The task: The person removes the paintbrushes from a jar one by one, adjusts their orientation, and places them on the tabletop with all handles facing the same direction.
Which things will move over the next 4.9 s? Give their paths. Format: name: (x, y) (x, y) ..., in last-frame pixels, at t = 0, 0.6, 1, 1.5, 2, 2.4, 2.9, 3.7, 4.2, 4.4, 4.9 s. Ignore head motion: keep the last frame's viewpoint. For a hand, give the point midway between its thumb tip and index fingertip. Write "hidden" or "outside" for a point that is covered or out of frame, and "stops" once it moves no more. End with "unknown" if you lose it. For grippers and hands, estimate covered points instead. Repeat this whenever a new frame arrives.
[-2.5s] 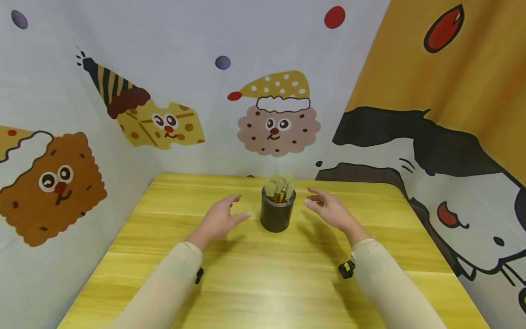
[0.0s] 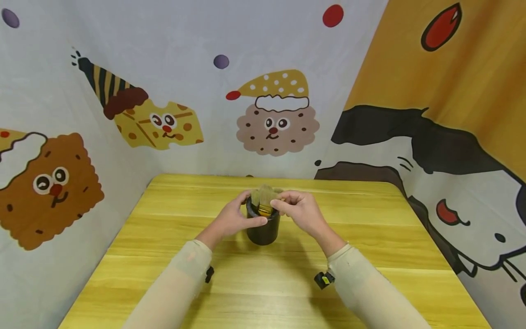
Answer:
wide yellow-handled paintbrush: (265, 209) (268, 199) (283, 188) (302, 192) (304, 218) (298, 229) (297, 235) stops
right hand: (273, 203) (283, 186) (302, 175) (321, 177) (313, 200) (306, 211) (306, 218) (305, 218) (307, 211) (303, 202) (280, 200)

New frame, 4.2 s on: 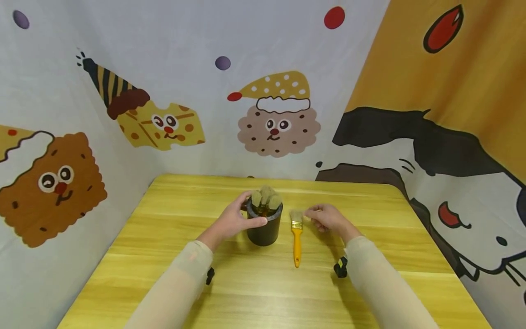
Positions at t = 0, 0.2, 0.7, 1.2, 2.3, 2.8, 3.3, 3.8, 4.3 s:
narrow yellow-handled paintbrush: hidden hidden hidden hidden (270, 203) (271, 204) (275, 205) (293, 187) (319, 197)
right hand: (307, 212) (304, 203) (280, 201) (279, 204) (270, 210) (271, 212) (279, 200) (306, 179) (329, 187)

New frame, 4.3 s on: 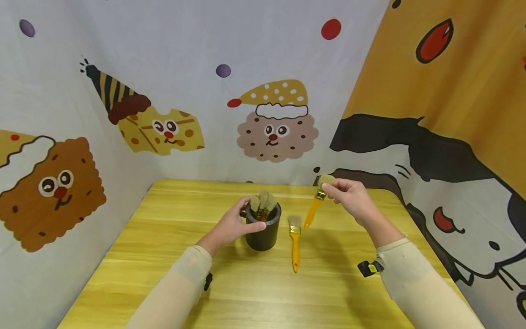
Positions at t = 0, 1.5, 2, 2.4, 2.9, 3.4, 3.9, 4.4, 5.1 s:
narrow yellow-handled paintbrush: (317, 201) (308, 242) stops
right hand: (326, 191) (311, 228) (311, 229) (311, 229) (312, 227) (313, 227) (317, 219) (305, 205) (272, 205)

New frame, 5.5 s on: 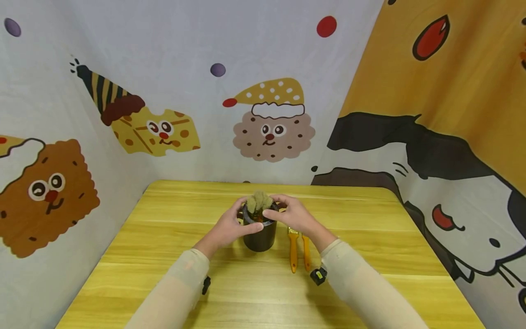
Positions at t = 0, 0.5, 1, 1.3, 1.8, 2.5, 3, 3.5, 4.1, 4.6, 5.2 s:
wide yellow-handled paintbrush: hidden hidden hidden hidden hidden (258, 216) (262, 197) (307, 180) (334, 222) (324, 239) (318, 247)
right hand: (265, 207) (272, 207) (271, 201) (265, 205) (268, 208) (267, 205) (279, 180) (332, 163) (345, 202) (330, 218) (325, 227)

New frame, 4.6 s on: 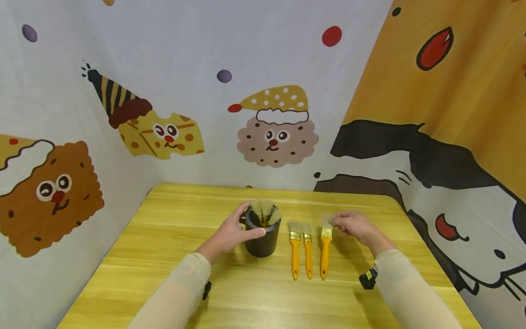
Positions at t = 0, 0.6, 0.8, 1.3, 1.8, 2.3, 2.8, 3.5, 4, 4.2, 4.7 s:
wide yellow-handled paintbrush: (326, 245) (319, 249) (320, 249) (323, 247) (321, 249) (319, 250) (313, 251) (319, 254) stops
right hand: (332, 224) (327, 233) (325, 234) (327, 231) (325, 231) (325, 232) (323, 232) (327, 220) (297, 219) (285, 220) (279, 213)

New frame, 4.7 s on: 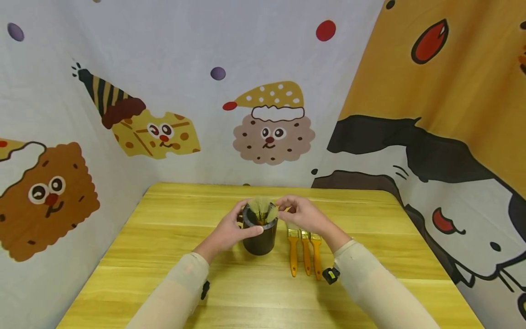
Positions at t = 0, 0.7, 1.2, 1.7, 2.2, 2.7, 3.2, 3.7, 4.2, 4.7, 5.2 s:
narrow yellow-handled paintbrush: hidden hidden (268, 214) (268, 217) (266, 219) (274, 211) (318, 209) (339, 232) (329, 247) stops
right hand: (276, 211) (266, 215) (265, 213) (265, 217) (269, 209) (287, 194) (328, 184) (336, 205) (328, 222) (331, 227) (330, 229)

